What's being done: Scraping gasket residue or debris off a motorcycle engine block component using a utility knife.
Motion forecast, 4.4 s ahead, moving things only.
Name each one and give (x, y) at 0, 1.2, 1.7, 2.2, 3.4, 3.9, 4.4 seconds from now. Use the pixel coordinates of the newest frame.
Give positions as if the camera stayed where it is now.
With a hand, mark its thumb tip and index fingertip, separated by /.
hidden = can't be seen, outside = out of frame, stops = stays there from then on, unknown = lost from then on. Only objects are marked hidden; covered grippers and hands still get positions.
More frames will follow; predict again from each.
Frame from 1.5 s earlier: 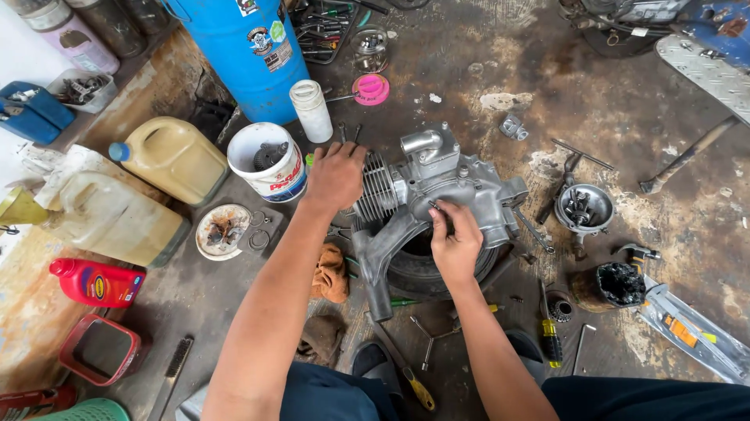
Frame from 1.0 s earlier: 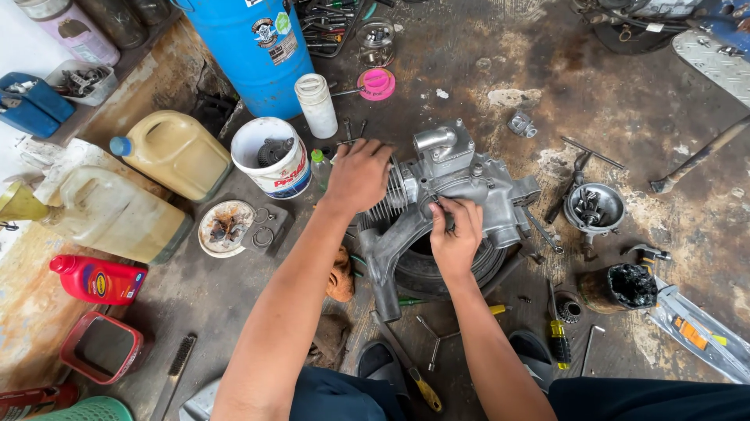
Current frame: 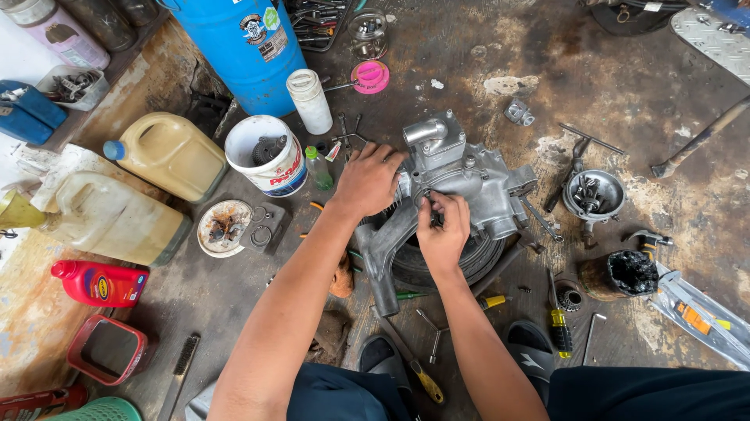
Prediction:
small dark metal bolts: (435, 214) (434, 215) (433, 216) (432, 215) (418, 210) stops
right hand: (423, 197)/(429, 195) (422, 195)/(428, 194) (422, 196)/(428, 194) (424, 195)/(429, 195) (430, 191)/(423, 198) (429, 189)/(415, 196) (429, 187)/(409, 194)

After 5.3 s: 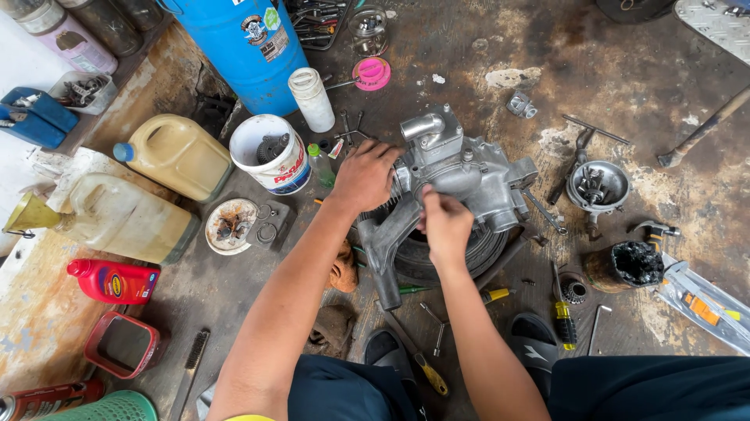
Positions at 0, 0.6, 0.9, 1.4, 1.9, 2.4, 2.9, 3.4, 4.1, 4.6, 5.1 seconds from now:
right hand: (427, 189)/(423, 200) (426, 189)/(427, 185) stops

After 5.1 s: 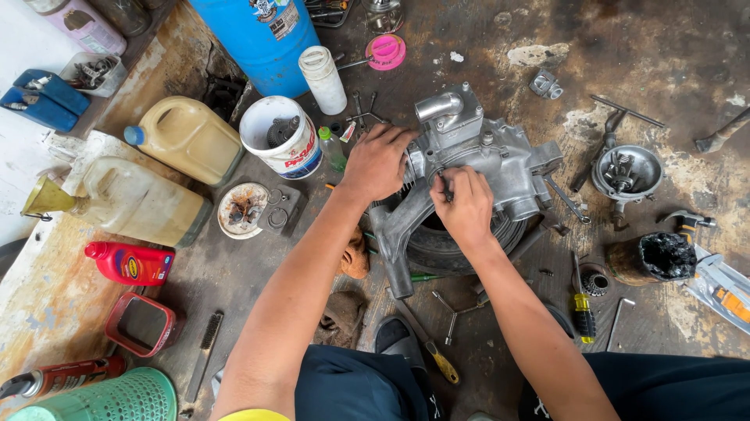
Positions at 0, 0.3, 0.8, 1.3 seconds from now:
small dark metal bolts: (446, 192) (456, 200) (454, 214) (455, 204)
right hand: (440, 177)/(443, 177) (446, 183)/(453, 182) (450, 213)/(454, 209) (451, 202)/(455, 200)

